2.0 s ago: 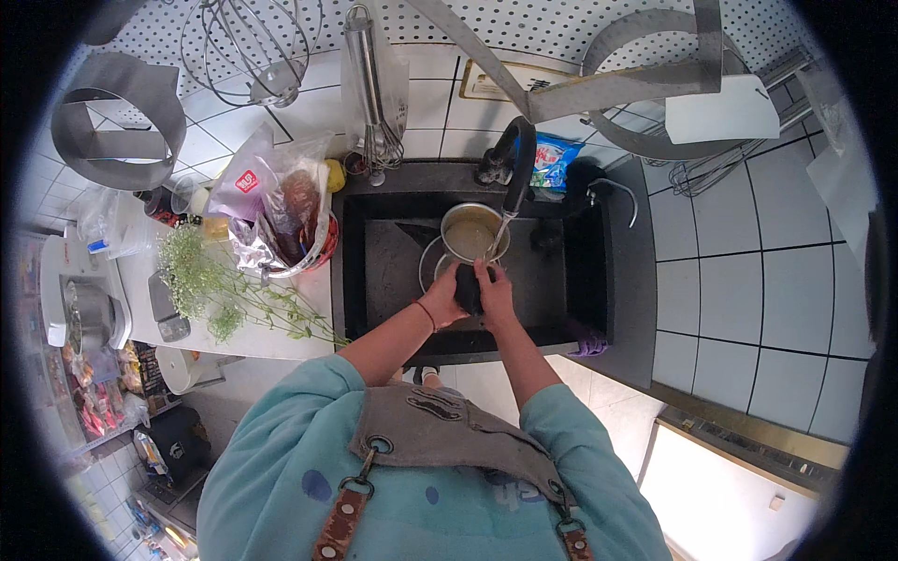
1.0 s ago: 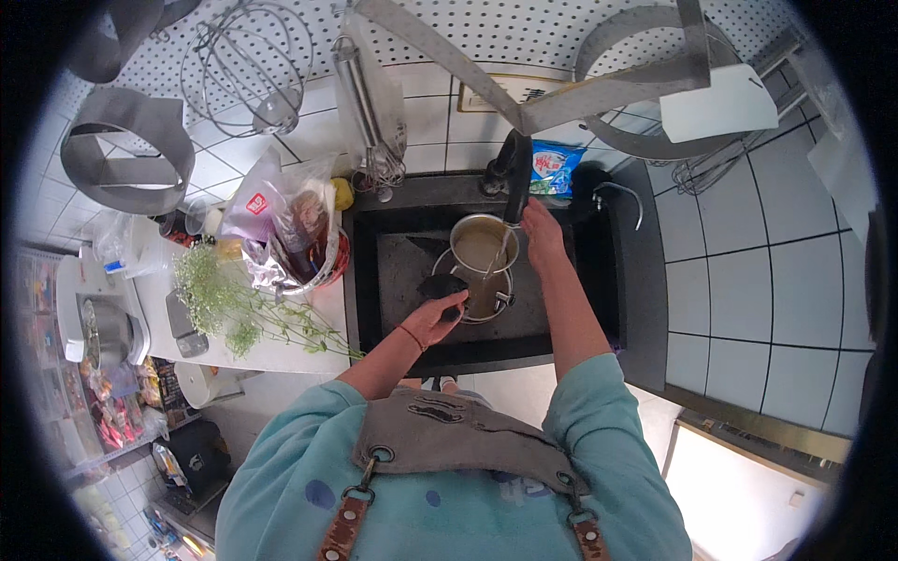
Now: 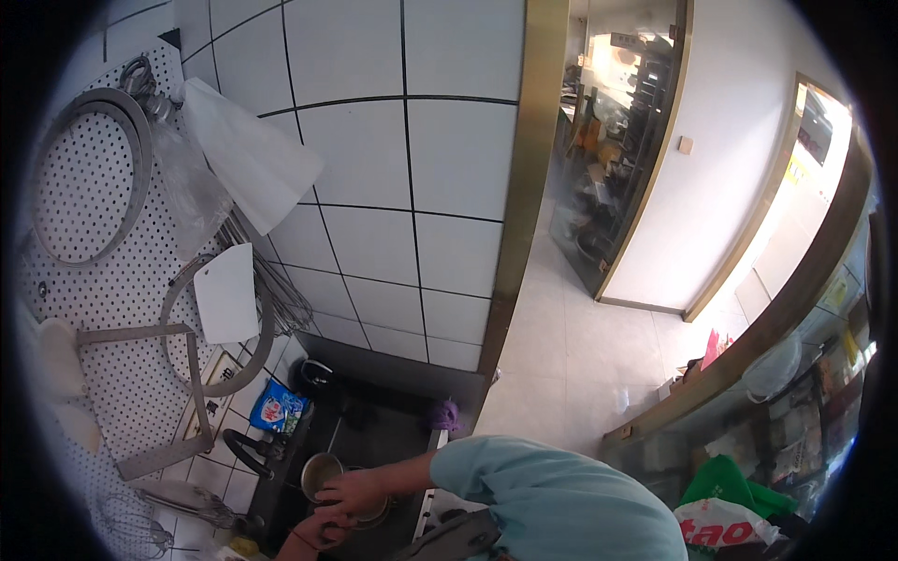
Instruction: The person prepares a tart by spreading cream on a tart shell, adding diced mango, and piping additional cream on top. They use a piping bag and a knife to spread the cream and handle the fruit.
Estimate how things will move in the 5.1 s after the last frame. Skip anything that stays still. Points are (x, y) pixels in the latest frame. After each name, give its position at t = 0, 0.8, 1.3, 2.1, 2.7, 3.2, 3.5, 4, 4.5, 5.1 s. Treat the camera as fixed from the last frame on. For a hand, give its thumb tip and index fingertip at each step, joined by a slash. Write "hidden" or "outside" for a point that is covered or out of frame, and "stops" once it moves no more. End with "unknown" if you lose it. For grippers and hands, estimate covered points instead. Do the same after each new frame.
dark grey cloth: (331, 516) (344, 501) (330, 495) outside hidden outside (377, 538) (348, 504) (364, 496) hidden
left hand: (341, 515)/(349, 513) (334, 505)/(336, 491) (322, 492)/(314, 482) outside unknown
right hand: (347, 513)/(318, 510) (353, 516)/(353, 513) (332, 514)/(334, 513) outside unknown

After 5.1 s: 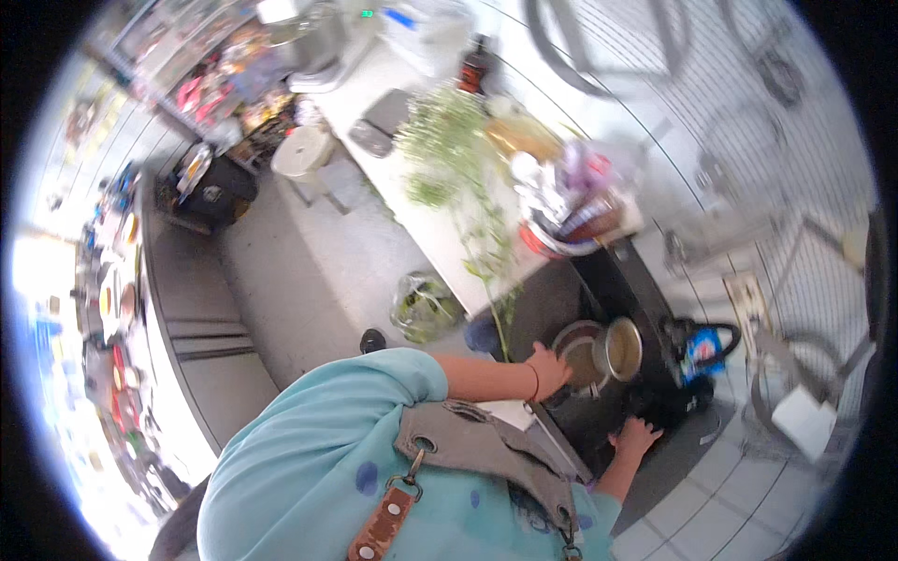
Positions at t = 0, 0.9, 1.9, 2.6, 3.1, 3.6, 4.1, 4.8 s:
dark grey cloth: hidden (131, 331) (136, 355) (148, 400) (178, 416) (164, 419) (173, 416) (181, 423)
left hand: (543, 397)/(561, 373) (164, 334)/(167, 325) (153, 342)/(153, 344) (163, 409)/(161, 403) (188, 407)/(191, 412) (176, 419)/(176, 415) (184, 417)/(185, 410) (184, 432)/(192, 438)
right hand: (621, 415)/(633, 399) (131, 310)/(131, 309) (136, 337)/(152, 350) (168, 381)/(170, 381) (156, 319)/(152, 325) (160, 393)/(157, 395) (159, 375)/(157, 374) (158, 171)/(159, 167)

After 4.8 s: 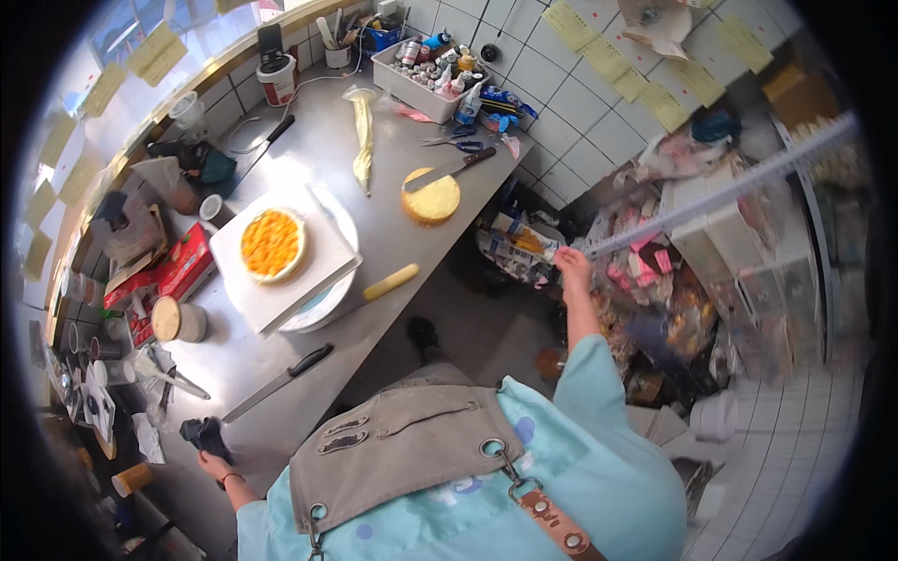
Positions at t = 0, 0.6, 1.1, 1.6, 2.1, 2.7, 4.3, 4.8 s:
piping bag of cream: (363, 140) (363, 140) (345, 142) (289, 203) (303, 91) (297, 189) (194, 164) (244, 212)
left hand: (200, 445)/(199, 444) (271, 431)/(263, 425) (265, 383)/(258, 370) (232, 157)/(259, 148) (330, 120)/(324, 105) (386, 189)/(377, 172) (141, 99)/(185, 103) (156, 132)/(175, 141)
right hand: (555, 253)/(560, 247) (416, 150)/(418, 138) (344, 157)/(347, 158) (399, 251)/(396, 234) (285, 171)/(270, 165) (251, 183)/(272, 209) (147, 117)/(139, 141) (177, 162)/(176, 186)

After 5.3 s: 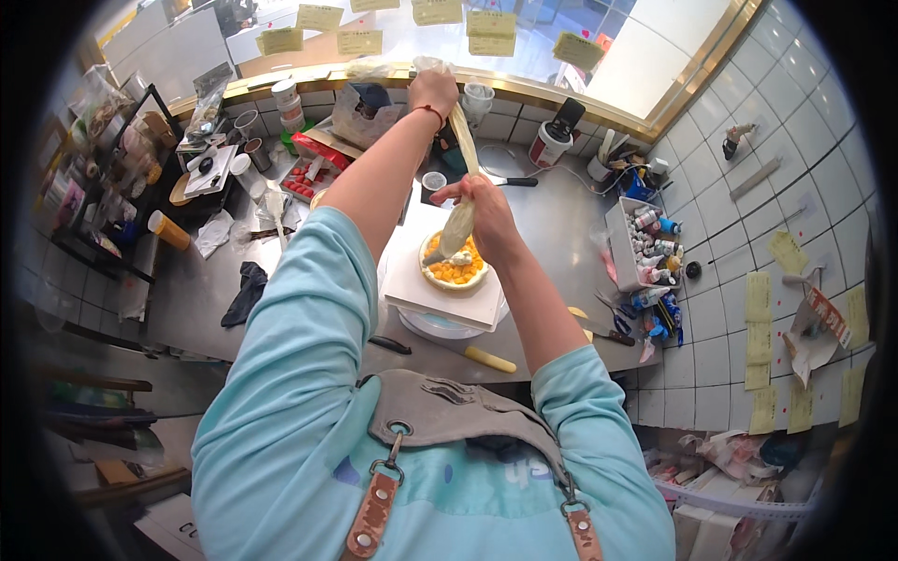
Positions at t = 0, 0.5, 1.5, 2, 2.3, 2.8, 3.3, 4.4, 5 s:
piping bag of cream: (467, 175) (494, 142) (498, 289) (494, 285) (502, 271) (540, 305) (527, 299) (532, 269) (512, 317)
left hand: (440, 69)/(434, 75) (515, 31)/(521, 16) (591, 339)/(584, 343) (583, 354)/(581, 350) (564, 362)/(577, 333) (480, 299)/(478, 301) (469, 234)/(484, 240) (466, 243)/(486, 244) (480, 250)/(502, 249)
right hand: (464, 172)/(454, 188) (470, 189)/(467, 203) (473, 247)/(485, 265) (470, 235)/(486, 257) (484, 223)/(494, 247) (489, 221)/(499, 242) (479, 236)/(490, 243) (474, 250)/(481, 246) (487, 255)/(493, 248)

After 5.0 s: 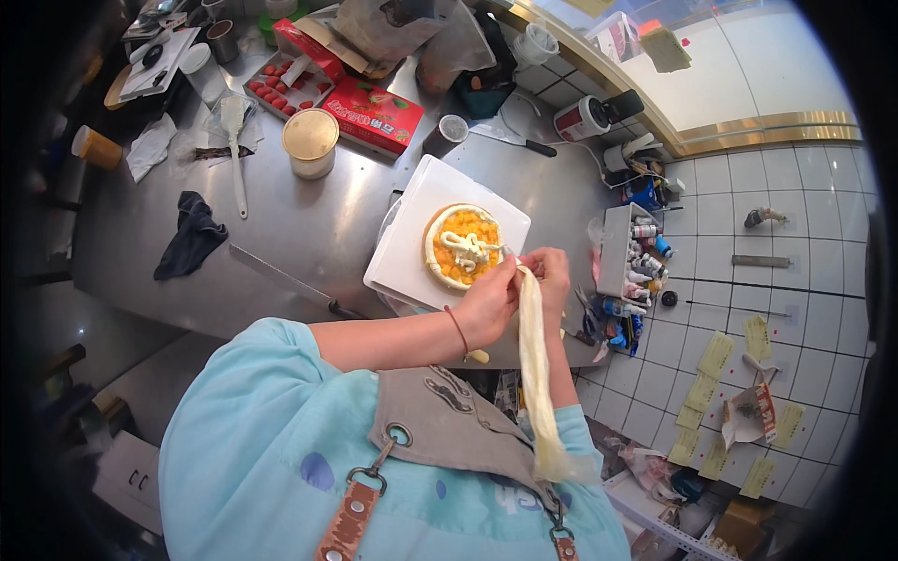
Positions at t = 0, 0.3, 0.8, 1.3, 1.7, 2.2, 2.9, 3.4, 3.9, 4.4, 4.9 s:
piping bag of cream: (535, 358) (529, 381) (588, 272) (556, 263) stops
palette knife with dark wooden handle: hidden hidden (602, 350) (575, 332) (582, 323) (566, 330) (536, 319) (549, 311) (520, 362) (490, 368) (528, 339)
round mango and cream cake on white board: (464, 245) (464, 245) (464, 245) (464, 245) (431, 225) (450, 235) (453, 235) stops
round cake turntable: (443, 268) (443, 268) (443, 268) (443, 268) (421, 251) (436, 259) (440, 259) stops
left hand: (509, 257)/(533, 264) (519, 288)/(539, 294) (535, 347)/(539, 356) (385, 327)/(388, 327) (352, 278)/(349, 257) (372, 300)/(375, 268) (374, 319)/(384, 286) (391, 341)/(402, 308) (397, 334)/(406, 311) (397, 339)/(411, 316) (403, 344)/(417, 320)
right hand: (516, 266)/(527, 263) (519, 292)/(528, 285) (548, 294)/(538, 299) (570, 331)/(571, 321) (561, 335)/(562, 320) (532, 311)/(534, 291) (509, 299)/(509, 281) (520, 292)/(521, 273) (515, 343)/(506, 335) (490, 342)/(479, 347) (515, 330)/(516, 313)

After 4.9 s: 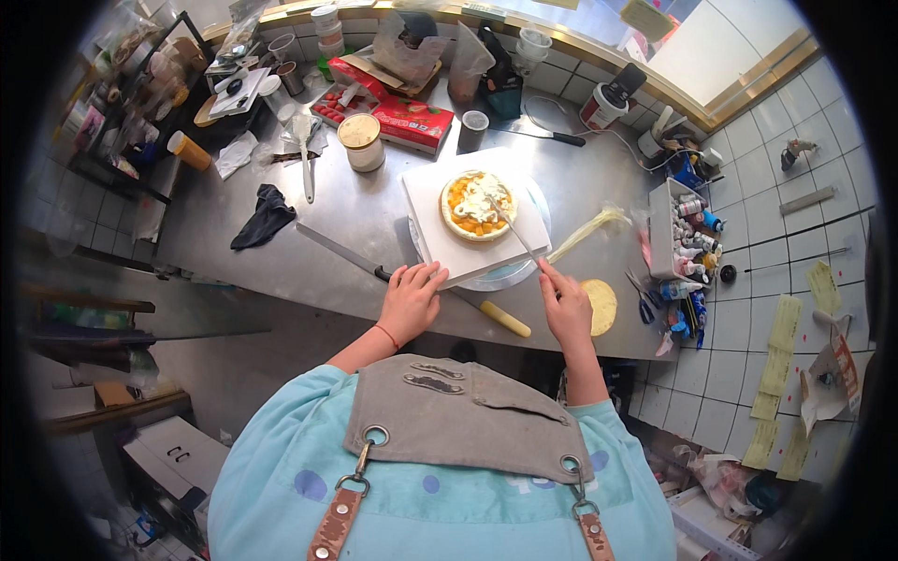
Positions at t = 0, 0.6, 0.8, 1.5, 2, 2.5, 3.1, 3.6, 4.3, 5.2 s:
palette knife with dark wooden handle: (526, 248) (520, 245) (509, 260) (507, 273) (523, 278) (527, 267) (531, 270) (533, 267) (527, 266) (514, 263)
round mango and cream cake on white board: (478, 205) (478, 209) (477, 211) (482, 219) (490, 222) (499, 217) (496, 212) (496, 212) (497, 208) (479, 207)
left hand: (435, 298)/(446, 272) (456, 311)/(474, 288) (455, 310)/(472, 286) (451, 324)/(458, 286) (418, 313)/(429, 263) (441, 282)/(448, 260) (437, 281)/(439, 261) (440, 286)/(440, 262) (464, 314)/(468, 282) (442, 307)/(457, 275)
right hand: (540, 279)/(541, 264) (528, 273)/(529, 258) (516, 278)/(517, 258) (512, 302)/(516, 283) (529, 305)/(533, 286) (535, 294)/(539, 278) (540, 291)/(542, 272) (543, 284)/(545, 269) (532, 294)/(536, 277) (513, 293)/(519, 272)

